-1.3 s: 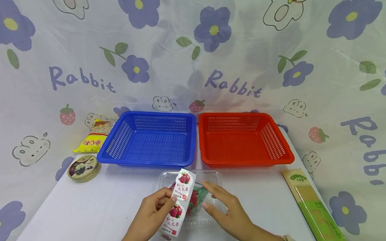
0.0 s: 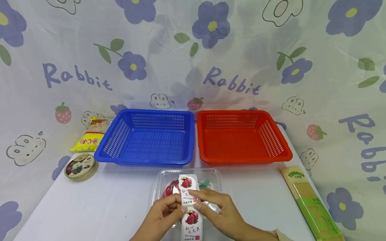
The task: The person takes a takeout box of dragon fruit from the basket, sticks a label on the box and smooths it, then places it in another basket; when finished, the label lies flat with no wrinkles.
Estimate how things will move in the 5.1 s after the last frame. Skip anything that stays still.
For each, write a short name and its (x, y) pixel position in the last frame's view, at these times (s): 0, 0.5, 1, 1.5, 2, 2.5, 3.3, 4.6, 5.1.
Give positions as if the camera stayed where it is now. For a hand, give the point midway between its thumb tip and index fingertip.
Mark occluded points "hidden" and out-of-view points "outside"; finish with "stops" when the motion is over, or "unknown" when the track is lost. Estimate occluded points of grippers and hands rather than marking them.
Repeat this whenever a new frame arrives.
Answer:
strip of labels on backing paper: (192, 216) (193, 216) (195, 219) (194, 221) (190, 222) (160, 208) (142, 211) (145, 207) (145, 207)
dragon fruit label sticker: (189, 190) (192, 192) (193, 192) (196, 187) (210, 176) (210, 178) (209, 182) (204, 182) (194, 188)
left hand: (183, 213) (184, 216) (183, 218) (185, 219) (178, 223) (147, 207) (131, 192) (151, 187) (182, 195)
right hand: (189, 200) (191, 204) (193, 202) (202, 189) (210, 183) (210, 183) (208, 186) (199, 189) (193, 200)

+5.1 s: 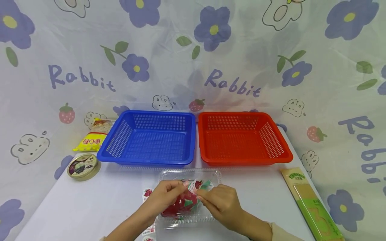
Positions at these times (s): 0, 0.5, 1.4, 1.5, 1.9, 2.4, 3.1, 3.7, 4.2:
left hand: (183, 194) (184, 200) (185, 202) (185, 202) (186, 201) (187, 201) (184, 200) stops
right hand: (194, 199) (191, 202) (193, 181) stops

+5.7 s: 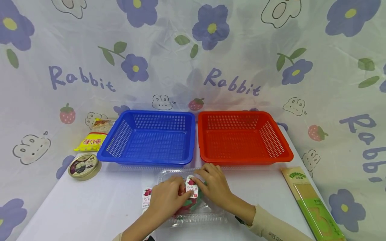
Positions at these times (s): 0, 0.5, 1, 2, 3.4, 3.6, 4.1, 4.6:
left hand: (183, 196) (186, 187) (186, 187) (176, 186) (155, 192) stops
right hand: (189, 179) (192, 181) (192, 204) (205, 189) (212, 186) stops

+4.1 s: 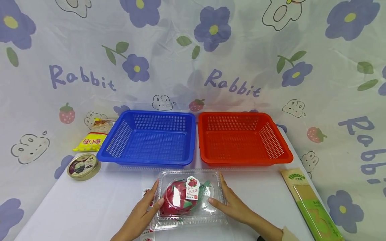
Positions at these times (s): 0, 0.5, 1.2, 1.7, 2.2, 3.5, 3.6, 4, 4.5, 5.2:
clear takeout box of dragon fruit: (189, 198) (189, 198) (187, 200) (187, 200) (188, 197) (195, 181) (195, 180) (199, 175) (203, 170) (206, 165)
dragon fruit label sticker: (192, 189) (192, 189) (191, 190) (190, 191) (192, 188) (198, 170) (199, 169) (202, 165) (206, 160) (209, 156)
left hand: (155, 192) (155, 190) (153, 191) (153, 191) (151, 188) (153, 173) (153, 174) (157, 177) (161, 179) (167, 174)
right hand: (212, 187) (212, 186) (212, 186) (213, 186) (217, 182) (224, 163) (225, 162) (228, 159) (232, 155) (233, 151)

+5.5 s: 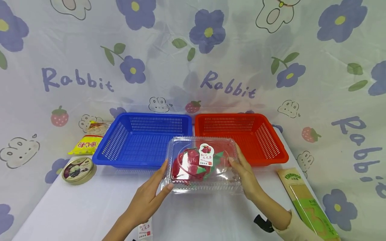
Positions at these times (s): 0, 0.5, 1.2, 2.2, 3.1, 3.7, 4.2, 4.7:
clear takeout box of dragon fruit: (203, 165) (204, 161) (207, 159) hidden (214, 150) (218, 144) (222, 142) (226, 139)
dragon fruit label sticker: (206, 155) (208, 153) (210, 149) hidden (218, 141) (222, 135) (225, 132) (228, 130)
left hand: (165, 174) (168, 170) (172, 167) unknown

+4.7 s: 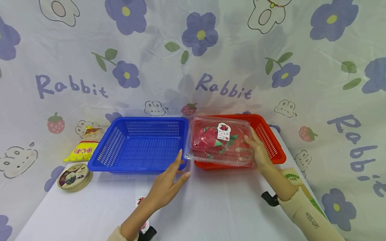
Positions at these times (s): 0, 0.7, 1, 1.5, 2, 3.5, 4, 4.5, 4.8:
dragon fruit label sticker: (224, 132) (228, 129) (229, 129) (232, 127) (232, 128) (230, 129) (230, 130) (229, 132) (228, 133)
left hand: (181, 163) (190, 167) (191, 167) (194, 168) (195, 168) (196, 162) stops

